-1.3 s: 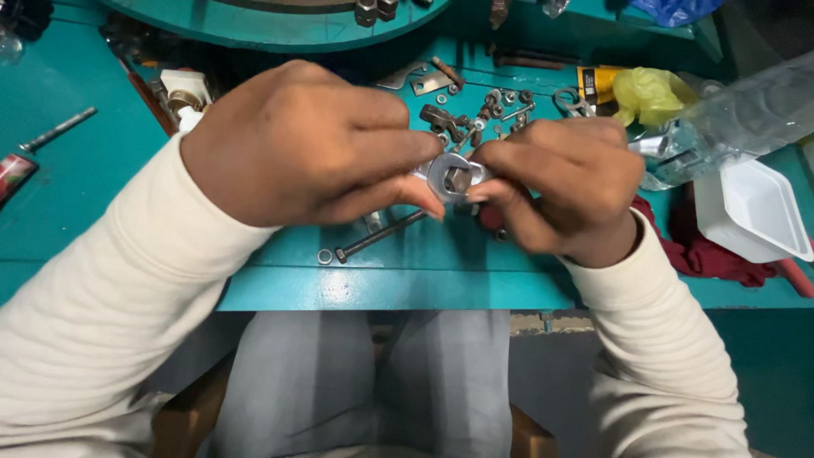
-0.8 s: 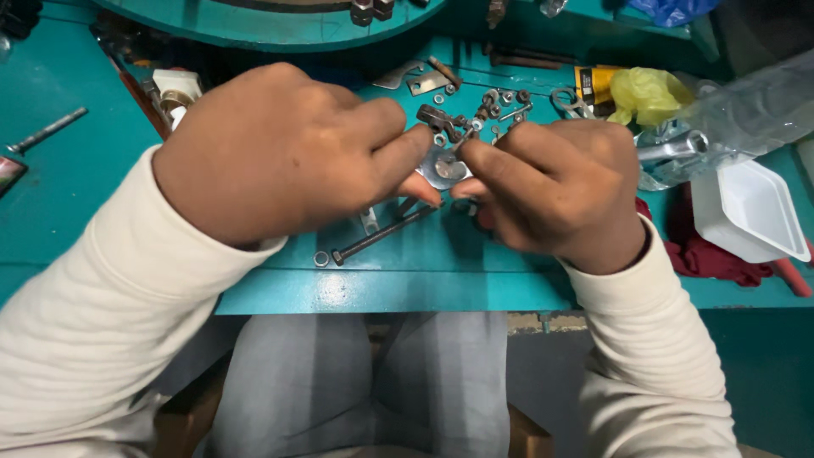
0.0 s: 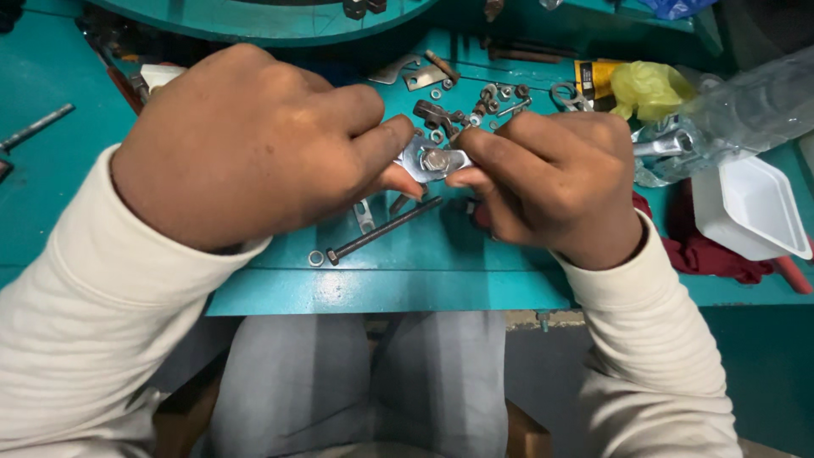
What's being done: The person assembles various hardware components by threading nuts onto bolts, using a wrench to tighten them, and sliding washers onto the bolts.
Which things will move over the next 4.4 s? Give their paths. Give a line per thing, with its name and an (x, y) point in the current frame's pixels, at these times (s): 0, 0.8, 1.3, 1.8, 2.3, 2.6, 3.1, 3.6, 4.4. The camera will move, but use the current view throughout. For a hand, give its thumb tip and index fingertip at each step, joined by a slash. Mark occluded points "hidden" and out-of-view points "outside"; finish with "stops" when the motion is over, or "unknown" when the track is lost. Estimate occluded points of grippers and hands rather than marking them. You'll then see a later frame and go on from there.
long threaded bolt with nut and washer: (424, 174) (423, 173) (415, 195) (420, 218) (439, 214) (445, 212) (456, 206) (502, 166) (575, 123)
silver open-ended wrench: (404, 156) (407, 157) (415, 160) (414, 145) (419, 131) (421, 131) (429, 129) (433, 102) (420, 104)
silver combination wrench: (566, 151) (567, 152) (563, 158) (537, 158) (520, 151) (519, 148) (520, 143) (490, 120) (488, 99)
thin dark hex bolt: (384, 229) (384, 229) (386, 242) (394, 264) stops
left hand: (391, 181)/(387, 114) (400, 181)/(381, 135) (403, 169)/(364, 144) (429, 158)/(388, 143) (426, 125)/(394, 167) (420, 113)/(407, 173) (424, 112)/(421, 169) (412, 87)/(439, 139) (394, 46)/(433, 122)
right hand: (443, 174)/(468, 139) (441, 175)/(462, 139) (444, 173)/(466, 144) (451, 158)/(463, 143) (455, 129)/(457, 131) (457, 126)/(460, 130) (462, 123)/(460, 136) (480, 91)/(461, 129) (502, 61)/(480, 111)

